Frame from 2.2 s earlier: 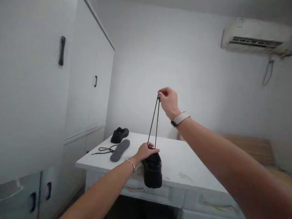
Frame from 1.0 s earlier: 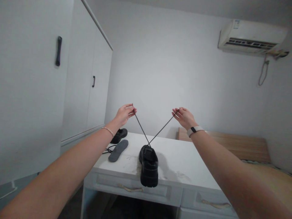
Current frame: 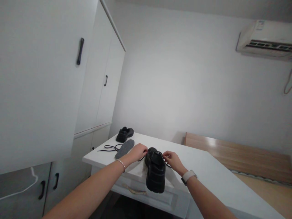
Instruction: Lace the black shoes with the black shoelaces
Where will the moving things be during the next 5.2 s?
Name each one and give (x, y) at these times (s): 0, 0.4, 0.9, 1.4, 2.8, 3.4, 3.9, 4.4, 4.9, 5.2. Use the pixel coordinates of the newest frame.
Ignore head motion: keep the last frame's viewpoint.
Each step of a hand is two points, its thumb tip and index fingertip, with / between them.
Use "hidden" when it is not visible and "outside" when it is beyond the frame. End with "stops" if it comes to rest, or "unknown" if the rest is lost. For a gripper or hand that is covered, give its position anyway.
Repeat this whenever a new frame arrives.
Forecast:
left hand: (150, 153)/(148, 153) (150, 152)/(148, 152) (151, 152)/(148, 153) (151, 152)/(149, 152) (150, 152)/(149, 152) (151, 152)/(148, 152) (148, 151)/(146, 152) (148, 150)/(147, 151) (154, 151)/(151, 150) (155, 151)/(153, 149)
right hand: (161, 155)/(162, 157) (160, 154)/(161, 156) (161, 156)/(162, 157) (161, 155)/(161, 157) (161, 156)/(162, 158) (161, 154)/(162, 156) (159, 152)/(160, 153) (158, 152)/(159, 153) (156, 154)/(158, 152) (152, 154)/(154, 152)

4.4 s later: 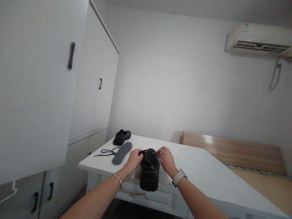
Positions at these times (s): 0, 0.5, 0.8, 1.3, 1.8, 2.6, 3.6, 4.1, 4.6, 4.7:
black shoelace: (151, 153) (152, 153) (151, 152) (155, 144) (155, 136) (152, 150) (153, 154) stops
left hand: (145, 152)/(144, 153) (151, 153)/(149, 152) (152, 153)/(150, 151) (158, 128)/(157, 129) (160, 117)/(159, 119) (141, 122)/(143, 125) (148, 153)/(146, 155) stops
right hand: (155, 153)/(157, 154) (153, 155)/(155, 153) (149, 156)/(151, 154) (153, 130)/(155, 130) (158, 116)/(158, 117) (171, 126)/(168, 127) (157, 156)/(159, 158) stops

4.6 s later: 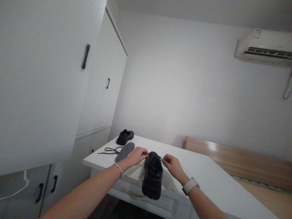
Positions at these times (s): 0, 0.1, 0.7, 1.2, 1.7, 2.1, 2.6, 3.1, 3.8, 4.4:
black shoelace: (156, 158) (156, 158) (155, 157) (155, 157) (156, 157) (160, 148) (158, 147) (156, 149) (156, 155) (154, 157)
left hand: (151, 156)/(148, 157) (151, 156)/(148, 157) (150, 156)/(149, 156) (157, 161)/(154, 158) (159, 149)/(156, 149) (162, 132)/(161, 134) (161, 136)/(162, 137) (157, 137)/(157, 135) (142, 136)/(143, 138) (150, 153)/(147, 154)
right hand: (160, 159)/(162, 162) (160, 159)/(162, 162) (159, 159)/(161, 160) (156, 159)/(157, 157) (155, 152)/(157, 152) (164, 130)/(163, 131) (159, 134)/(158, 134) (159, 137)/(159, 138) (170, 142)/(168, 143) (161, 156)/(162, 159)

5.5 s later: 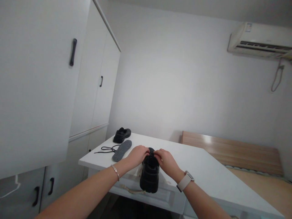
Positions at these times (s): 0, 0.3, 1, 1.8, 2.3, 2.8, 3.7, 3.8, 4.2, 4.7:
black shoelace: (151, 154) (152, 155) (155, 149) (154, 151) (157, 152) (155, 148) (157, 154) (158, 154) (156, 155) (153, 153)
left hand: (150, 156)/(148, 155) (151, 157)/(149, 156) (159, 142)/(157, 145) (156, 148)/(156, 150) (147, 143)/(148, 146) (158, 144)/(155, 148) (156, 153)/(156, 151) (156, 153)/(157, 150) (157, 150)/(157, 149) (150, 152)/(147, 153)
right hand: (154, 156)/(153, 155) (151, 157)/(153, 157) (155, 138)/(155, 140) (154, 146)/(153, 149) (165, 148)/(166, 151) (156, 143)/(156, 143) (160, 155)/(158, 154) (157, 151)/(155, 150) (153, 148)/(153, 151) (154, 149)/(154, 149)

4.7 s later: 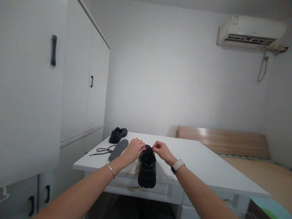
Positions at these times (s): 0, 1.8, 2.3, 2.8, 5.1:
black shoe: (147, 167) (183, 146) stops
black shoelace: (149, 150) (185, 141) stops
black shoe: (118, 135) (118, 132) (136, 146) (148, 173) (148, 173)
gray insole: (118, 150) (118, 150) (118, 150) (118, 150) (167, 177)
left hand: (146, 149)/(143, 150) (118, 137)/(117, 135) (133, 150)/(136, 145) (142, 167)/(143, 156) (139, 159)/(140, 159)
right hand: (150, 145)/(150, 146) (186, 147)/(188, 144) (164, 139)/(166, 136) (138, 144)/(137, 146) (177, 196)/(171, 179)

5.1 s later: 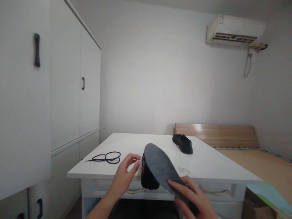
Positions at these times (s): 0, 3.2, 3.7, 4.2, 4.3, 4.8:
black shoe: (148, 175) hidden (153, 176) (151, 170) stops

